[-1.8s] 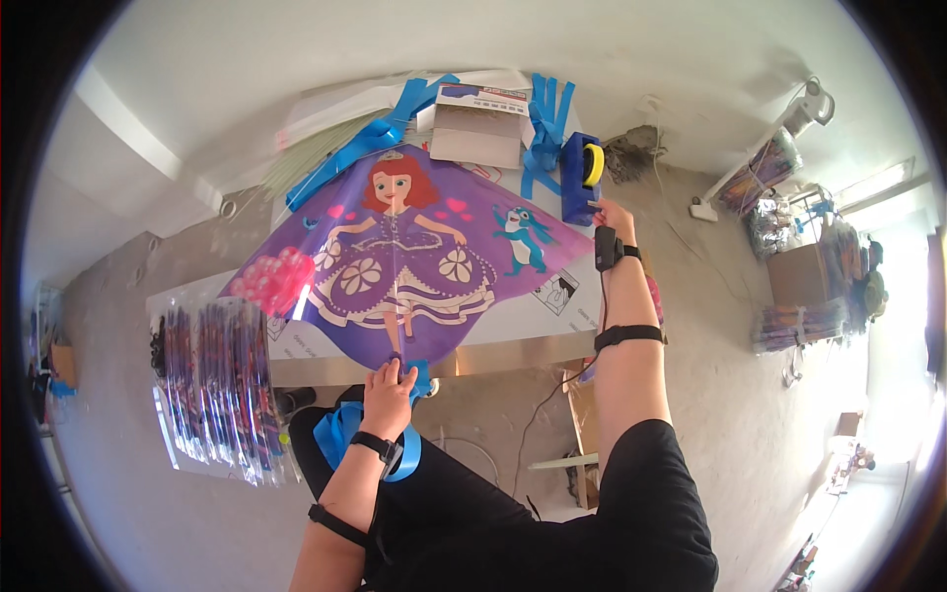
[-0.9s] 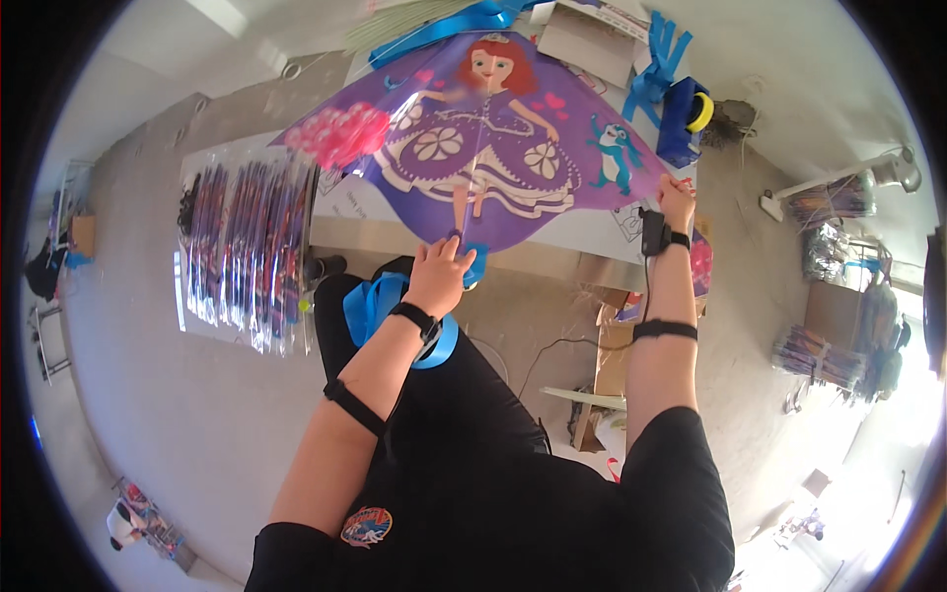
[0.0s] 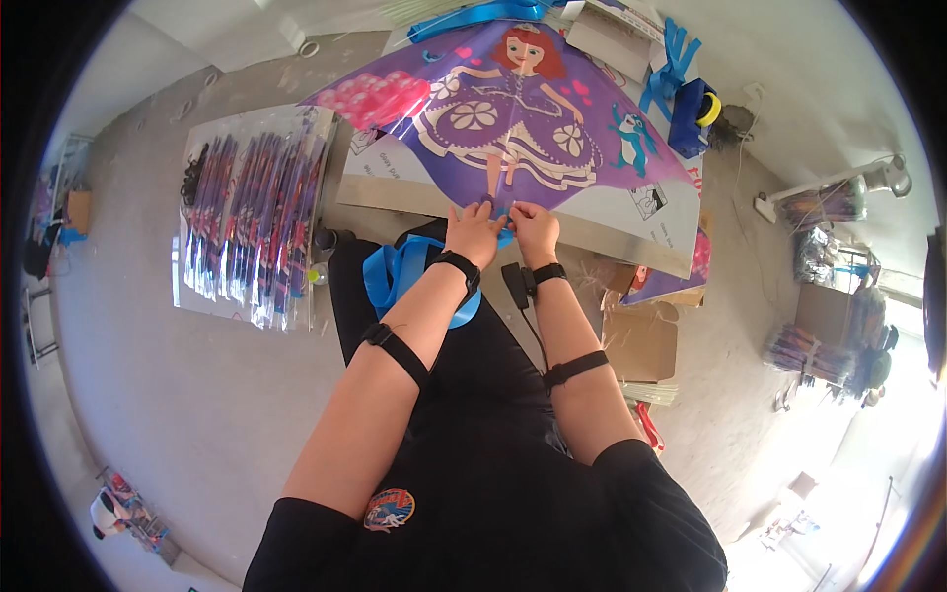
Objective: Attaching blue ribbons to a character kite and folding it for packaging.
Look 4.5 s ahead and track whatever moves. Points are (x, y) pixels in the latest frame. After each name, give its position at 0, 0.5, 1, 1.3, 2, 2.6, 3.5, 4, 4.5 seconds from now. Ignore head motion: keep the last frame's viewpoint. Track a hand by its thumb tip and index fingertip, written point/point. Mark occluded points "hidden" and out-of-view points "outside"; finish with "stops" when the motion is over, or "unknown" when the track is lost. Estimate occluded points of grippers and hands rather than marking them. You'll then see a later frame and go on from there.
long blue ribbon: (435, 289) (436, 290) (438, 288) (441, 285) (445, 284) (438, 285) (454, 317) (437, 318) (344, 314)
long blue ribbon: (391, 269) (391, 269) (391, 269) (391, 269) (391, 269) (391, 269) (422, 256) (439, 308) (486, 300)
left hand: (490, 235)/(501, 217) (491, 235)/(501, 217) (489, 234)/(503, 217) (489, 237)/(504, 217) (494, 236)/(506, 217) (490, 235)/(504, 216) (434, 247)/(452, 244) (464, 342)/(467, 323) (217, 309)/(242, 274)
right hand: (511, 209)/(511, 206) (510, 208)/(518, 206) (510, 209)/(522, 208) (510, 206)/(519, 209) (510, 205)/(529, 215) (510, 210)/(531, 207) (512, 197)/(521, 197) (453, 319)/(460, 306) (630, 251)/(631, 248)

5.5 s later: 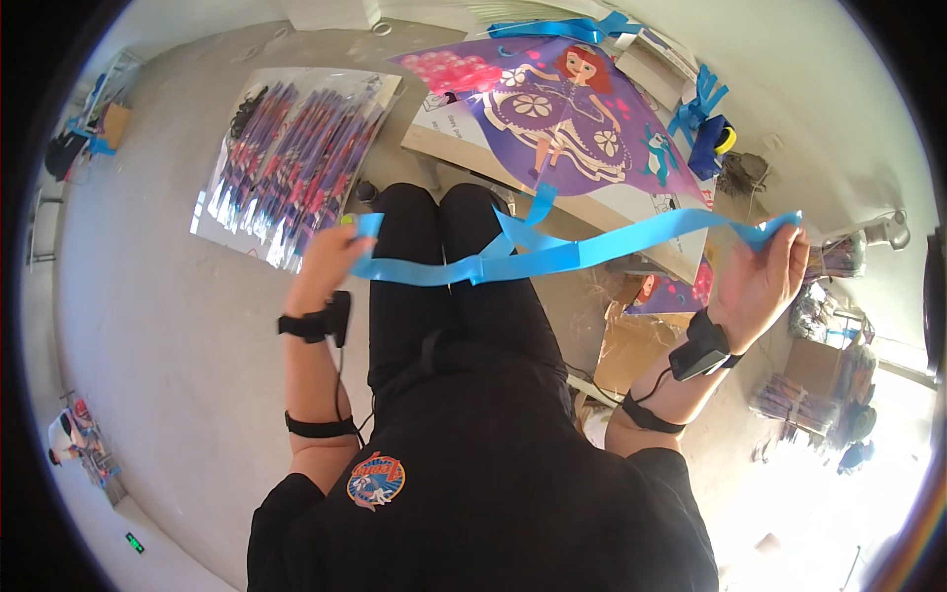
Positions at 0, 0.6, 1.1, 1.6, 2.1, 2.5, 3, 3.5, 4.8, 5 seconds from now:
long blue ribbon: (436, 272) (497, 282) stops
long blue ribbon: (607, 246) (601, 139) (556, 199) (485, 263) (479, 269) (479, 273) (478, 275) (475, 275) (479, 275) (463, 275)
left hand: (367, 249)/(360, 241) (517, 228)/(535, 214) (400, 326)/(403, 323) (450, 245)/(470, 223) (504, 207)/(517, 192) (508, 209)/(518, 193) (509, 210)/(517, 194) (511, 209)/(515, 196) (514, 207)/(520, 196) (496, 209)/(505, 198)

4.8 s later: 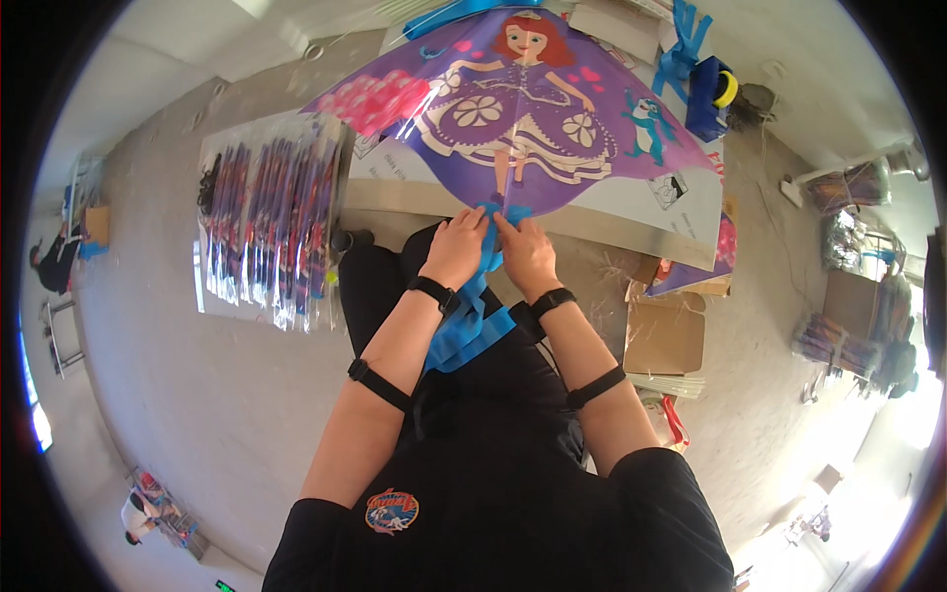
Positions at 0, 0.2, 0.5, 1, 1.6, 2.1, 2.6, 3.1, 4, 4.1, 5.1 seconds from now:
left hand: (479, 239)/(483, 221) (461, 244)/(468, 226) (462, 247)/(472, 228) (460, 251)/(474, 231) (449, 261)/(458, 241) (468, 241)/(474, 225) (474, 237)/(480, 222) (477, 233)/(484, 217) (481, 233)/(486, 221) (478, 233)/(484, 222) (462, 224)/(475, 208)
right hand: (503, 241)/(498, 220) (528, 217)/(528, 200) (707, 140)/(708, 141) (711, 121)/(707, 124) (675, 139)/(675, 138) (573, 179)/(568, 175) (489, 206)/(496, 190) (491, 204)/(505, 198) (498, 203)/(503, 155) (495, 205)/(501, 155) (495, 190)/(511, 199)

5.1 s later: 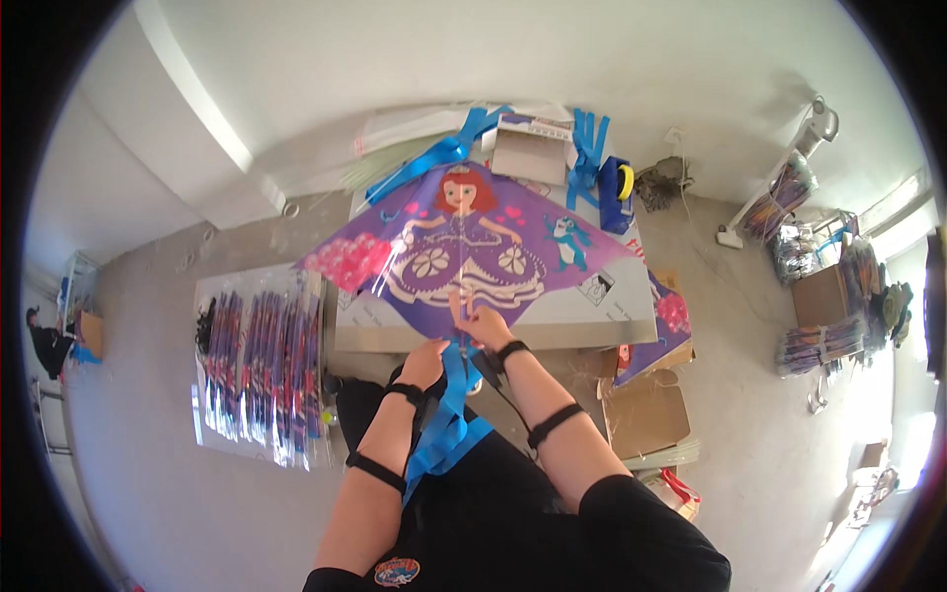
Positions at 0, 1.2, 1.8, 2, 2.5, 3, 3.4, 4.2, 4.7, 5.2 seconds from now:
long blue ribbon: (444, 417) (411, 538) stops
short blue ribbon: hidden (572, 183) (608, 380) (535, 445) (485, 417) (439, 411) (427, 418) (427, 424) (426, 429) (371, 459)
short blue ribbon: hidden (572, 183) (608, 380) (535, 445) (485, 417) (439, 411) (424, 419) (414, 425) (415, 426) (371, 459)
short blue ribbon: hidden (572, 183) (608, 380) (535, 445) (485, 417) (439, 411) (428, 415) (434, 413) (433, 417) (487, 422)
left hand: (436, 355)/(445, 341) (400, 352)/(397, 337) (458, 323)/(453, 289) (532, 433)/(567, 411) (461, 436)/(470, 403) (428, 424)/(448, 403) (439, 434)/(440, 412) (437, 444)/(429, 417) (423, 436)/(431, 416) (327, 432)/(349, 426)
right hand: (457, 322)/(472, 328) (583, 177)/(581, 172) (620, 375)/(623, 351) (553, 408)/(544, 377) (465, 449)/(460, 449) (459, 454)/(456, 449) (462, 431)/(464, 413) (437, 420)/(445, 423) (438, 422)/(444, 416) (513, 375)/(508, 368)

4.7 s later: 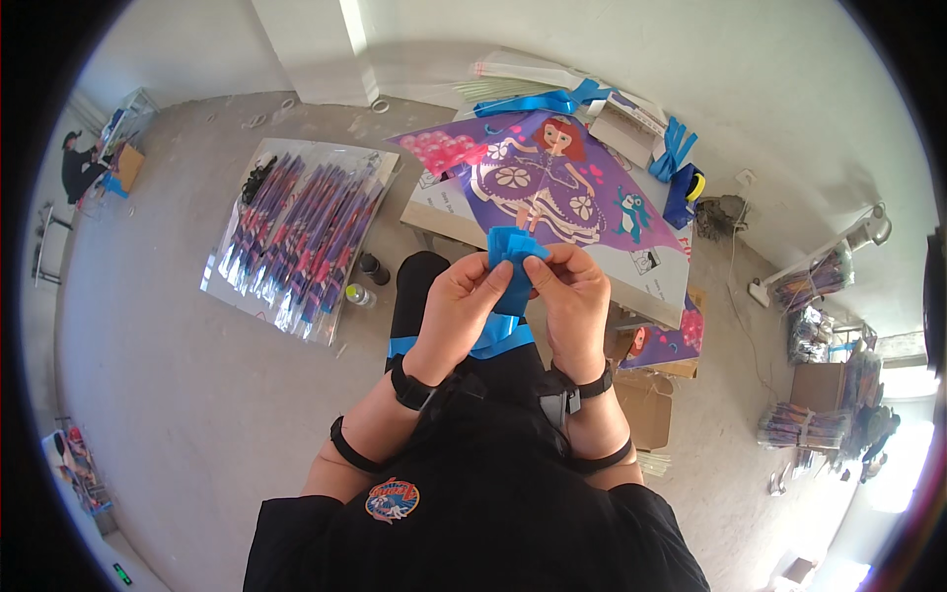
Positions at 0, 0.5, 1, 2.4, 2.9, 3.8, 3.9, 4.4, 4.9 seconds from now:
short blue ribbon: (512, 266) (452, 272) (320, 246) (632, 231) (612, 255) (603, 260) (601, 241) (589, 258) (607, 242)
short blue ribbon: (503, 260) (452, 272) (320, 246) (632, 231) (612, 255) (603, 260) (601, 241) (589, 258) (607, 242)
short blue ribbon: (524, 258) (569, 277) (721, 323) (678, 184) (674, 195) (610, 264) (612, 245) (617, 247) (664, 252)
left hand: (507, 271)/(517, 261) (424, 231)/(450, 232) (179, 227)/(186, 226) (630, 227)/(626, 213) (605, 256)/(606, 242) (614, 252)/(626, 238) (607, 220)/(620, 205) (589, 208)/(586, 214) (544, 213)/(551, 213)
right hand: (530, 260)/(534, 259) (608, 241)/(605, 235) (824, 347)/(816, 341) (647, 215)/(649, 207) (685, 202)/(659, 191) (631, 278)/(585, 265) (616, 285)/(584, 278) (621, 305)/(614, 304) (667, 235)/(661, 231)

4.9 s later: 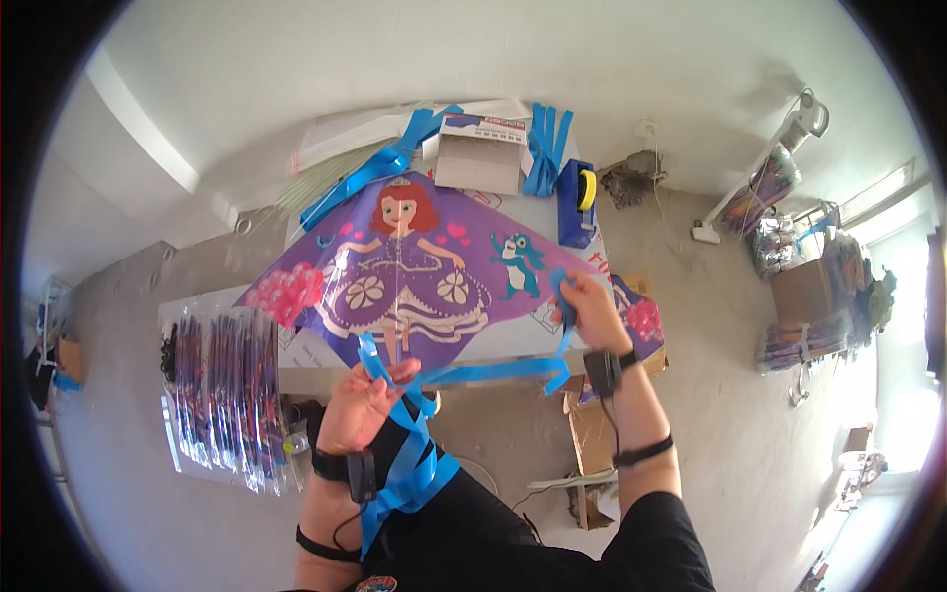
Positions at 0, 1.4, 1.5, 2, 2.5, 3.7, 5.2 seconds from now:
purple princess kite: (400, 274) (400, 274) (400, 274) (390, 292) (391, 305) (381, 299) (381, 299)
short blue ribbon: (473, 373) (524, 372) (543, 376) (549, 412) (542, 380) (553, 368) (560, 361)
short blue ribbon: (473, 373) (507, 364) (500, 368) (431, 404) (456, 372) hidden hidden
short blue ribbon: (565, 311) (522, 198) stops
left hand: (381, 382)/(392, 374) (509, 375)/(497, 378) (501, 363)/(491, 366) (439, 374)/(430, 368) (450, 378)/(442, 372) (540, 381)/(537, 377) (549, 386)/(549, 381)
right hand: (564, 284)/(556, 279) (541, 357)/(536, 358) (566, 359)/(561, 360) (590, 395)/(587, 397) (563, 357)/(564, 361) (562, 360)/(567, 364) (582, 229)/(585, 235)

